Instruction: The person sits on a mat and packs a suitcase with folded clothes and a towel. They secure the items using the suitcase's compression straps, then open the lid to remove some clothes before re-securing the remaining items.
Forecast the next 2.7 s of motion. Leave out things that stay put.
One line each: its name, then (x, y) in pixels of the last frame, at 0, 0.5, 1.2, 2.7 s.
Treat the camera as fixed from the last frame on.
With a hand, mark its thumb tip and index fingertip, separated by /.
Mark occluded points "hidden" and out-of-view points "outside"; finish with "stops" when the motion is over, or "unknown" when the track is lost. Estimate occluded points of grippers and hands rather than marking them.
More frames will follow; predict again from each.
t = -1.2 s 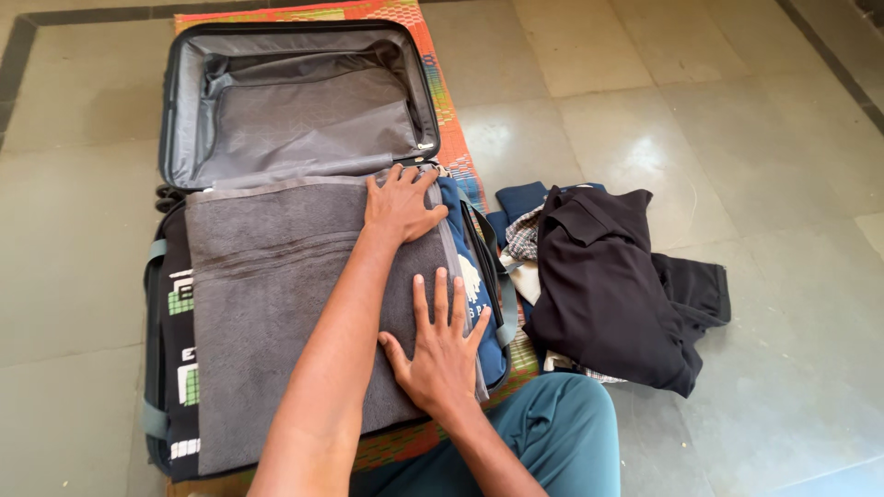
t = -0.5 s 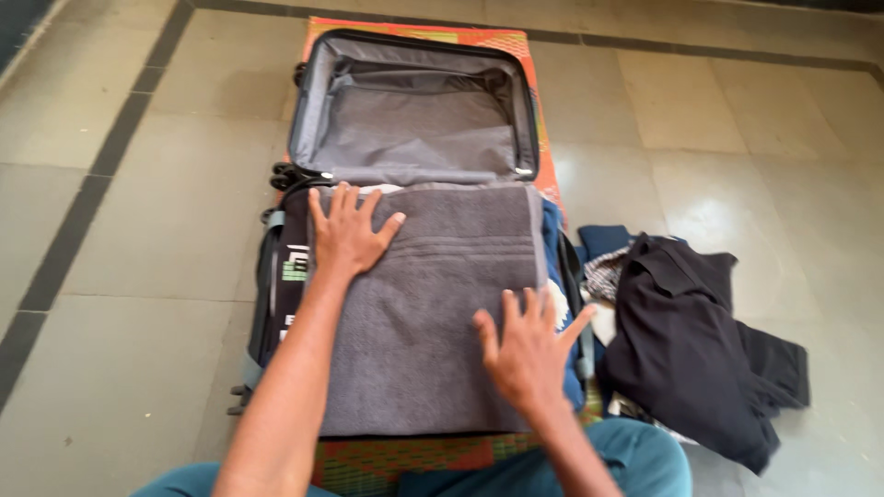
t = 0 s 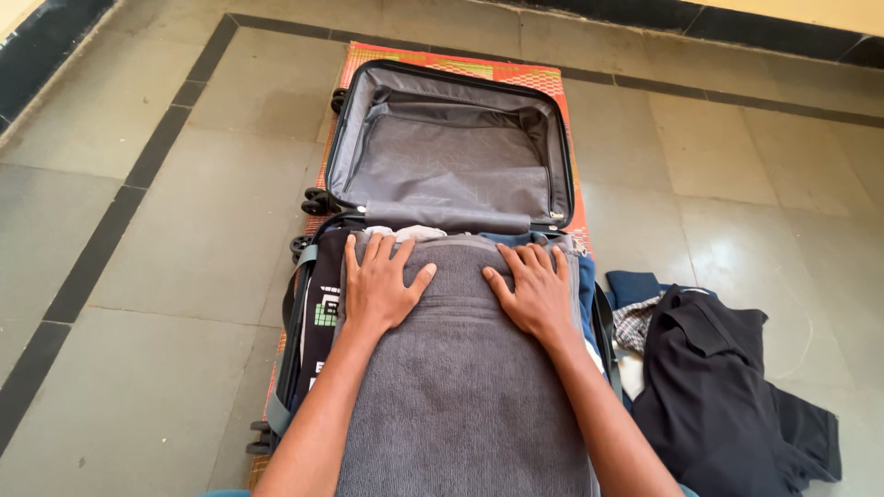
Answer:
grey towel: (459, 380) (463, 375) (471, 358) (473, 336)
left hand: (432, 265)/(409, 235) (435, 257)/(421, 222) (436, 247)/(429, 227) (437, 248)/(431, 225)
right hand: (486, 268)/(502, 241) (486, 267)/(504, 241) (516, 234)/(521, 223) (573, 161)/(580, 164)

